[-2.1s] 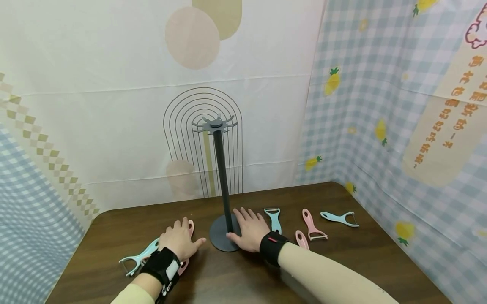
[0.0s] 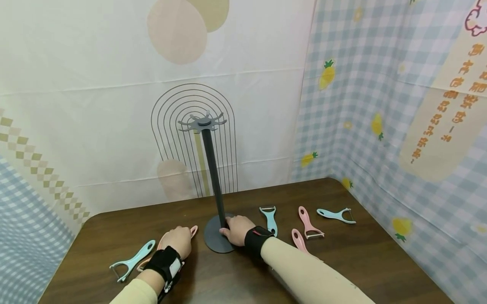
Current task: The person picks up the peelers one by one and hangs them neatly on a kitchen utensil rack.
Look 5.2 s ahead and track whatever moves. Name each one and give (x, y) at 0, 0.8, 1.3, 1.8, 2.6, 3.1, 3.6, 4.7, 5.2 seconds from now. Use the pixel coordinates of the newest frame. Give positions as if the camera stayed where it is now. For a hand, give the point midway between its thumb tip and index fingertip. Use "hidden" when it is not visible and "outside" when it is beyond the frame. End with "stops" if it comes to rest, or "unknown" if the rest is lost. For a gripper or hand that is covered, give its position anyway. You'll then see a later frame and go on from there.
pink peeler: (193, 232) (194, 222) (188, 181) (192, 148) (193, 134) (197, 135) stops
orange peeler: (143, 265) (143, 265) (143, 265) (143, 265) (143, 265) (143, 265) (143, 265) (163, 240) (166, 238)
left hand: (190, 240) (190, 230) (192, 184) (194, 150) (196, 135) (199, 136) (195, 151) (165, 249) (163, 251)

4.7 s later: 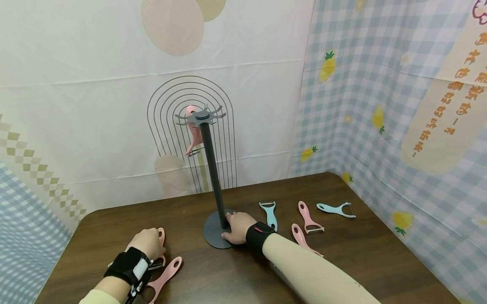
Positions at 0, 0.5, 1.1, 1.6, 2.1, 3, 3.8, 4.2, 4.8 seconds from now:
orange peeler: (161, 238) (164, 237) (168, 235) (168, 230) (169, 227) (174, 166) (173, 130) (175, 130) (182, 133)
left hand: (163, 247) (162, 248) (167, 246) (170, 240) (165, 238) (175, 175) (175, 139) (177, 139) (182, 143)

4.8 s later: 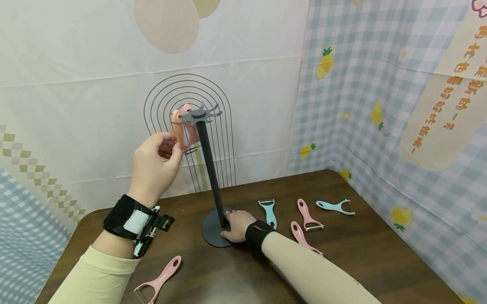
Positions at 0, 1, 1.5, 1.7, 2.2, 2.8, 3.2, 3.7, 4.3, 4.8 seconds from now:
light blue peeler: (122, 262) (122, 262) (138, 251) (140, 253) (141, 253) (141, 253) (147, 219) (162, 180) (169, 149) (176, 148)
left hand: (179, 143) (143, 235) (141, 254) (140, 256) unknown

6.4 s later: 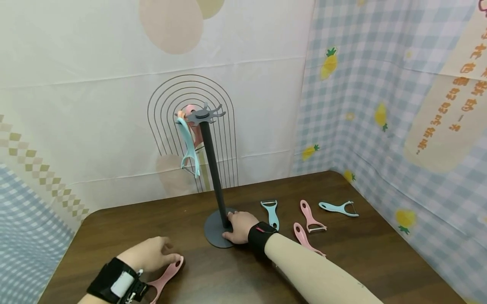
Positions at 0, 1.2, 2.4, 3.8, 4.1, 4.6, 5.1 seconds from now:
pink peeler: (165, 278) (170, 273) (163, 244) (187, 166) (187, 165) (189, 156) (193, 153)

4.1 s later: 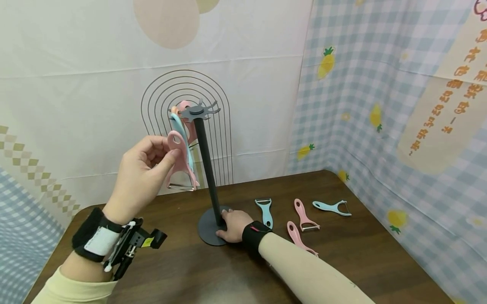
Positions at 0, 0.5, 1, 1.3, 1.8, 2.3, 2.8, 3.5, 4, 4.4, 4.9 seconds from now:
pink peeler: (180, 161) (183, 153) (187, 149) (189, 150) (190, 150) (189, 150) (194, 147) stops
left hand: (179, 149) (179, 143) (184, 138) (186, 140) (187, 140) (187, 142) (182, 150) (190, 188) (222, 204) (227, 216) (228, 221)
right hand: (221, 223) (221, 223) (221, 223) (221, 223) (221, 223) (221, 223) (221, 221) (253, 201) (265, 204) (264, 212) (267, 211)

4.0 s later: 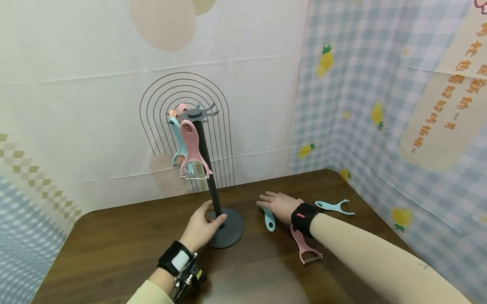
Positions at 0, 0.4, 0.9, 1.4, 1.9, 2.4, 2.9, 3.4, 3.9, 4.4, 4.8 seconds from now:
light blue peeler: (269, 218) (269, 218) (263, 223) (258, 221) (262, 217) (265, 216) (256, 190) (223, 123) (205, 112) stops
left hand: (223, 207) (229, 219) (229, 224) stops
right hand: (267, 206) (266, 214) (268, 213) (271, 212) (273, 210) (276, 212) (263, 193) (229, 130) (212, 121) (208, 129) (208, 130)

